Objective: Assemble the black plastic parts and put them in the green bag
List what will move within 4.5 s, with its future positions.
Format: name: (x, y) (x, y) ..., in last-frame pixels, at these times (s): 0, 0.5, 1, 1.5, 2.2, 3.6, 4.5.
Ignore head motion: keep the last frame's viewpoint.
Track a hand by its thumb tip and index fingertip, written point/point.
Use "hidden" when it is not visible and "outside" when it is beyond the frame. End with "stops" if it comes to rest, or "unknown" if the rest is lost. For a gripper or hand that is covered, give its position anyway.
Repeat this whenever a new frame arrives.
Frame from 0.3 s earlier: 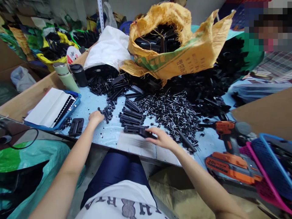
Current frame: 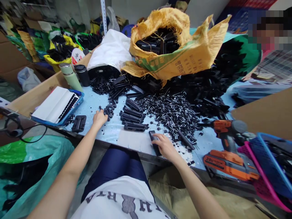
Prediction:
black plastic housing: (155, 142) (153, 138) (147, 139) (149, 138) (142, 144) (136, 140) (141, 141)
long black plastic strip: hidden hidden hidden hidden hidden (154, 154) (158, 147)
left hand: (105, 115)/(102, 112) (97, 111)/(99, 109) (142, 136)/(145, 128) (146, 136)/(149, 127) (141, 143)/(148, 142) (152, 154)/(150, 140) (156, 124)/(157, 124)
right hand: (159, 145)/(151, 143) (152, 141)/(154, 134) (149, 133)/(146, 125) (149, 141)/(151, 128) (188, 106)/(194, 101) (154, 157)/(157, 154) (162, 132)/(160, 130)

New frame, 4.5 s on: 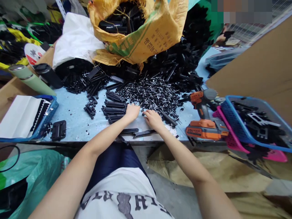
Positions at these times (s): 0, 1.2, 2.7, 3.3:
black plastic housing: (128, 131) (127, 133) (132, 140) (134, 177)
long black plastic strip: (144, 133) (149, 138) (154, 140) (152, 183)
left hand: (138, 112)/(140, 112) (118, 133)/(119, 129) (130, 133)/(123, 136) (123, 172)/(127, 175)
right hand: (145, 119)/(143, 116) (140, 139)/(136, 132) (132, 148)/(135, 136) (157, 175)/(148, 174)

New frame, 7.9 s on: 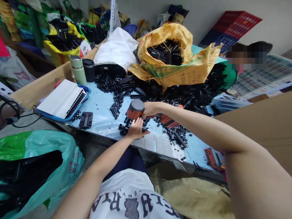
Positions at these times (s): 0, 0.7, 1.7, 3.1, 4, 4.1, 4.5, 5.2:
orange cordless drill: (152, 112) (146, 122) (177, 105) (174, 116) (175, 130) (176, 131) (224, 150) (231, 148)
left hand: (150, 133)/(143, 120) (150, 133)/(143, 122) (143, 117)/(143, 112) (146, 131)/(142, 122) (140, 140)/(141, 130) (140, 141)/(141, 130) (142, 139)/(143, 126) (146, 138)/(144, 135)
right hand: (145, 119)/(146, 118) (140, 128)/(139, 126) (162, 112)/(165, 111) (162, 123)/(160, 121) (162, 138)/(162, 136) (161, 139)/(160, 137) (194, 140)/(193, 136) (207, 133)/(208, 136)

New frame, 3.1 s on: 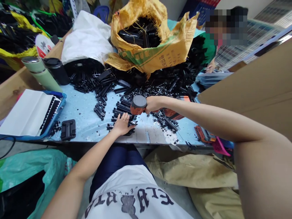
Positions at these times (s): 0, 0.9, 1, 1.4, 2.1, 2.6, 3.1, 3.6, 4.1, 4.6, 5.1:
orange cordless drill: (156, 106) (157, 121) (156, 122) (201, 129) (209, 121) (209, 122) (207, 122) (205, 119) (206, 122) stops
stack of assembled black plastic parts: (122, 117) (122, 117) (122, 117) (122, 117) (122, 117) (122, 117) (122, 117) (122, 117) (124, 117) (124, 117) (123, 124)
left hand: (135, 125)/(129, 116) (131, 135)/(130, 124) (131, 136)/(130, 125) (132, 134)/(131, 121) (136, 132)/(133, 129) (134, 133)/(133, 130) (134, 133)/(133, 130) (133, 133)/(134, 130) (131, 141)/(129, 136) (120, 132)/(122, 133) (119, 124)/(117, 123)
right hand: (147, 114)/(146, 112) (149, 131)/(149, 128) (148, 132)/(147, 130) (181, 124)/(180, 120) (194, 112)/(196, 114) (192, 116)/(202, 114) (197, 118)/(200, 119) (201, 116)/(209, 113) (128, 106)/(126, 100) (123, 109)/(124, 104) (123, 117)/(123, 112)

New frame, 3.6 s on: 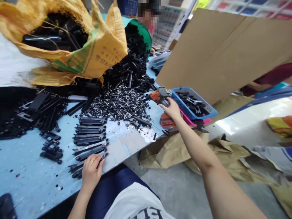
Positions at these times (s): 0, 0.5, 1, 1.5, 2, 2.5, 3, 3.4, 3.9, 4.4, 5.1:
orange cordless drill: (166, 107) (166, 115) stops
stack of assembled black plastic parts: (90, 144) (91, 142) (88, 144) (89, 156) (59, 194) hidden outside hidden hidden hidden hidden
black plastic housing: hidden hidden hidden hidden hidden hidden hidden hidden hidden (60, 105) (122, 148)
left hand: (104, 160)/(104, 156) (100, 180)/(99, 171) (85, 172)/(90, 170) (76, 166)/(78, 161) outside/(40, 218) unknown
right hand: (162, 105)/(167, 99) (88, 128)/(83, 123) (82, 136)/(82, 127) (83, 149)/(85, 139) (56, 217)/(53, 174) unknown

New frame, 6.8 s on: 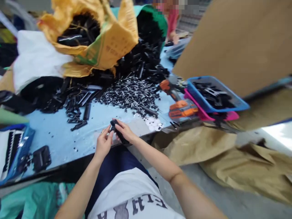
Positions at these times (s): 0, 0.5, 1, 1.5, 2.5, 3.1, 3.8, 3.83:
black plastic housing: (120, 131) (115, 125) (115, 128) (106, 129) (110, 133) (95, 138) (102, 137) (102, 137)
small black plastic clip: (111, 128) (109, 126) (111, 130) (106, 125) hidden hidden hidden hidden
long black plastic strip: hidden hidden hidden hidden (139, 66) (120, 117) (120, 139) (119, 138)
left hand: (112, 131)/(111, 125) (108, 131)/(110, 124) (109, 133)/(111, 126) (103, 130)/(104, 122) (108, 135)/(113, 128) (109, 122)/(110, 118) (120, 143)/(114, 131) (119, 143)/(114, 131)
right hand: (115, 125)/(112, 119) (114, 132)/(109, 122) (114, 134)/(109, 125) (109, 129)/(107, 119) (137, 73)/(141, 69) (118, 119)/(115, 123) (120, 140)/(124, 137) (120, 140)/(123, 136)

